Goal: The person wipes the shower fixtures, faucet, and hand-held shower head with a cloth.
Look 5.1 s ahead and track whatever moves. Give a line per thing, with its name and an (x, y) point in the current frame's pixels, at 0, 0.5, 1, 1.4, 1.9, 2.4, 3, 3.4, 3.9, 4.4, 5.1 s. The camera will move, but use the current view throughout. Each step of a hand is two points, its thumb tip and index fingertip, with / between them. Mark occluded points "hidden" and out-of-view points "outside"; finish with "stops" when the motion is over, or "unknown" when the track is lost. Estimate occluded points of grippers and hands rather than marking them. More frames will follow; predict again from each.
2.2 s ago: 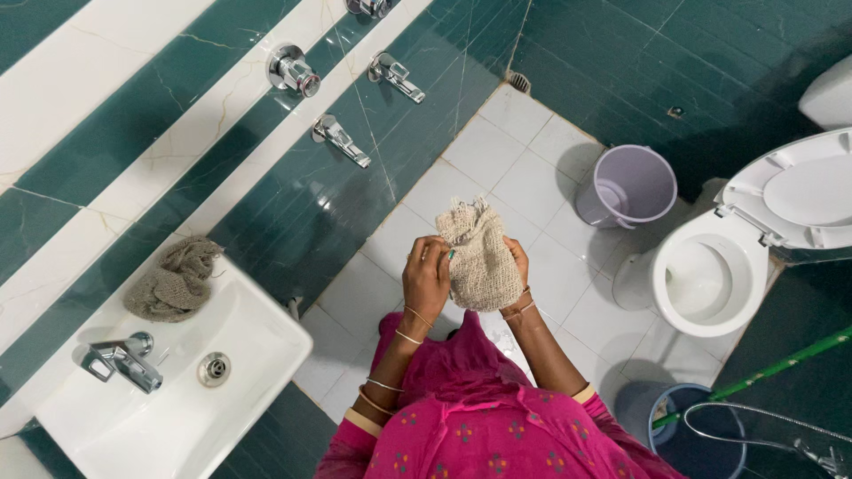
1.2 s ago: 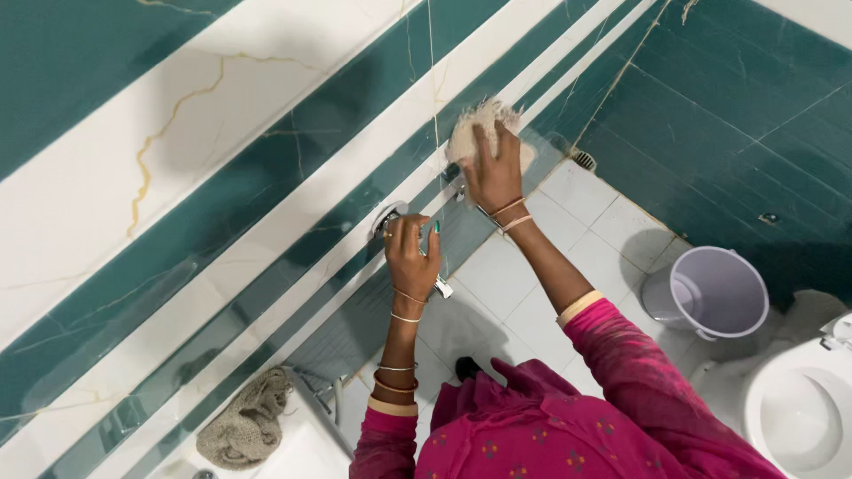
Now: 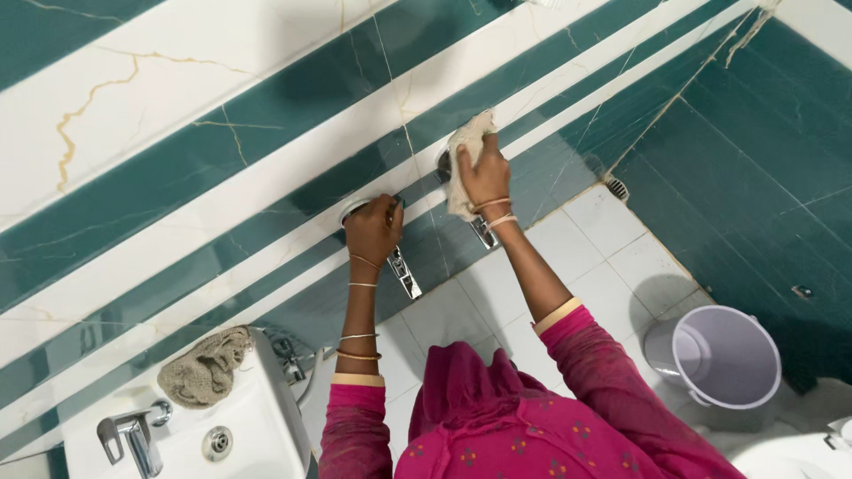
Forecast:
beige knitted cleaning cloth: (467, 157) (468, 150) (465, 152) (449, 192) (467, 165) (466, 158) (466, 169) (466, 184) (458, 157) (461, 195) (463, 158)
right hand: (464, 147)/(483, 133) (442, 180)/(452, 144) (454, 162)/(474, 135) (484, 154)/(461, 149) (468, 147)/(483, 140) (449, 183)/(440, 174) (463, 150)/(485, 139) (480, 134)/(474, 136) (451, 181)/(445, 156) (487, 142)/(472, 145) (457, 180)/(442, 161)

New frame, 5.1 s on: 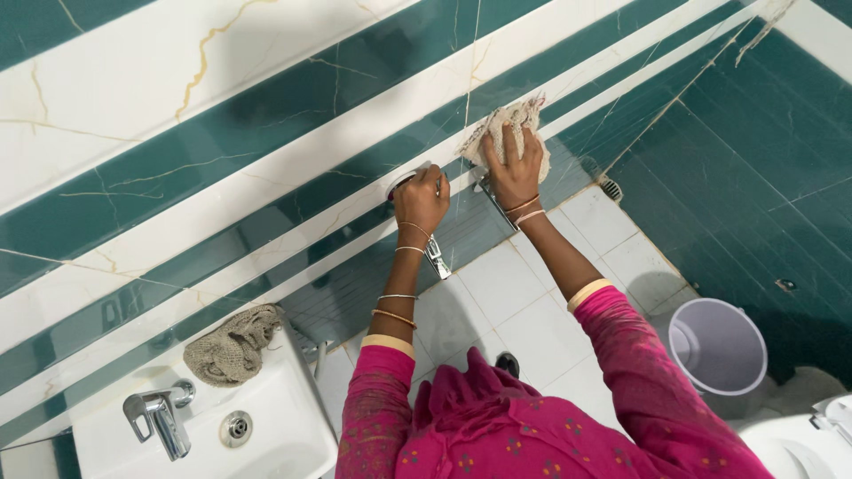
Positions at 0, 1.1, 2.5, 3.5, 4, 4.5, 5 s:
beige knitted cleaning cloth: (507, 132) (505, 131) (509, 132) (530, 213) (496, 185) (497, 194) (532, 233)
right hand: (497, 155)/(489, 134) (492, 157)/(486, 142) (489, 156)/(487, 154) (564, 180)/(542, 174) (484, 199)/(493, 170) (493, 177)/(506, 168) (556, 205)/(539, 204)

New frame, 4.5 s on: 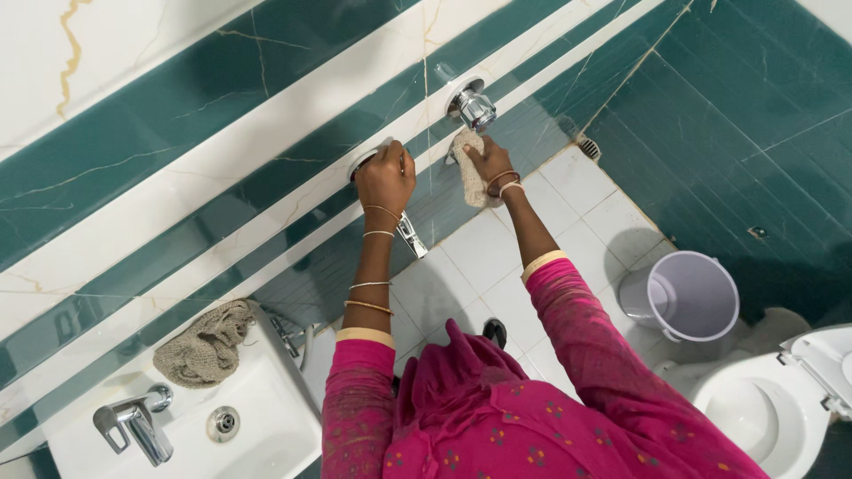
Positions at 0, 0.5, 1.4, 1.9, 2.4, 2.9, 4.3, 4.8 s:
beige knitted cleaning cloth: (470, 166) (507, 205) (472, 170) (489, 167) (469, 160) stops
right hand: (465, 149)/(477, 139) (530, 175)/(513, 175) (473, 153)/(486, 158) (496, 142)/(506, 126) (461, 175)/(471, 138) (458, 157)/(471, 132) (461, 163)/(469, 135) (461, 166)/(468, 139)

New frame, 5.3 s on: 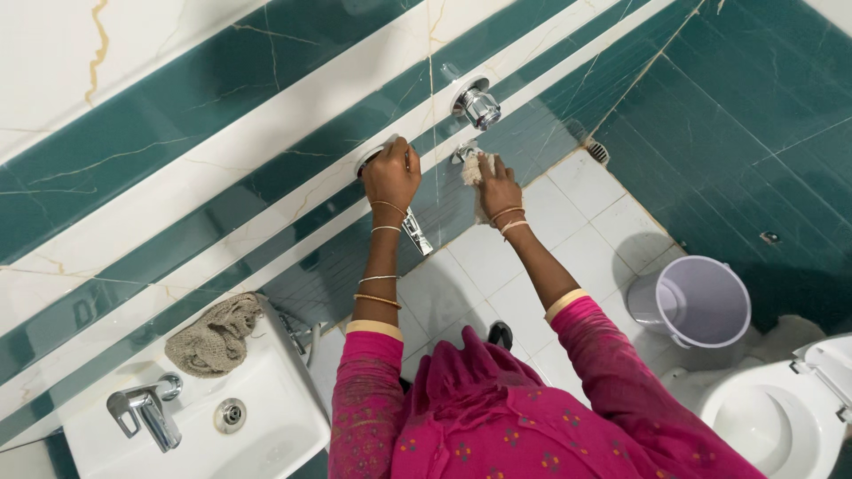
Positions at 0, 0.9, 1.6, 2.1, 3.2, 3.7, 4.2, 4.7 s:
beige knitted cleaning cloth: (477, 177) (479, 161) (462, 160) (485, 188) (479, 194) (510, 221) (491, 198) (508, 234)
right hand: (477, 185)/(480, 156) (479, 159)/(496, 138) (468, 163)/(468, 140) (494, 195)/(489, 170) (481, 193)/(484, 172) (485, 216)/(478, 194) (452, 184)/(453, 173) (516, 230)/(516, 215)

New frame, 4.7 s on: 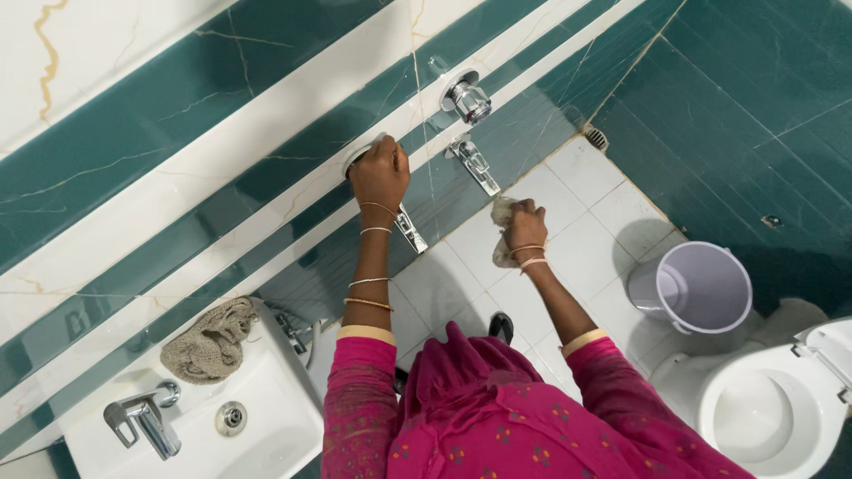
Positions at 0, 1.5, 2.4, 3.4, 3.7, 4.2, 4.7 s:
beige knitted cleaning cloth: (505, 229) (488, 188) (470, 153) (461, 160) (476, 178) (491, 194) (509, 193)
right hand: (512, 224)/(512, 209) (487, 167)/(485, 162) (451, 159)/(464, 134) (464, 172)/(466, 142) (480, 190)/(480, 160) (484, 165)/(481, 163) (486, 194)/(477, 169)

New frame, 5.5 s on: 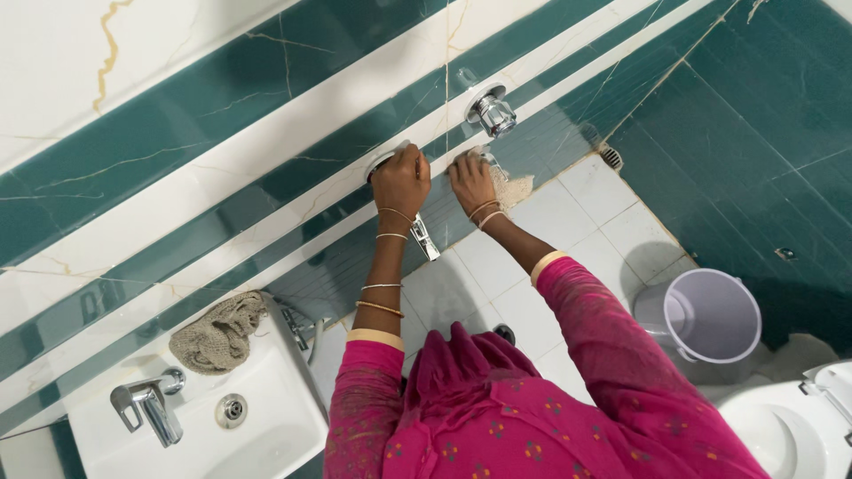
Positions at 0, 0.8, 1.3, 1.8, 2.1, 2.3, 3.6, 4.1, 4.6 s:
beige knitted cleaning cloth: (509, 189) (495, 239) (479, 161) (428, 232) (417, 227) (421, 225) (419, 260) stops
right hand: (460, 178)/(459, 166) (501, 229)/(499, 214) (483, 169)/(492, 154) (436, 214)/(436, 194) (412, 237)/(413, 215) (412, 240)/(413, 221) (415, 231)/(414, 222) stops

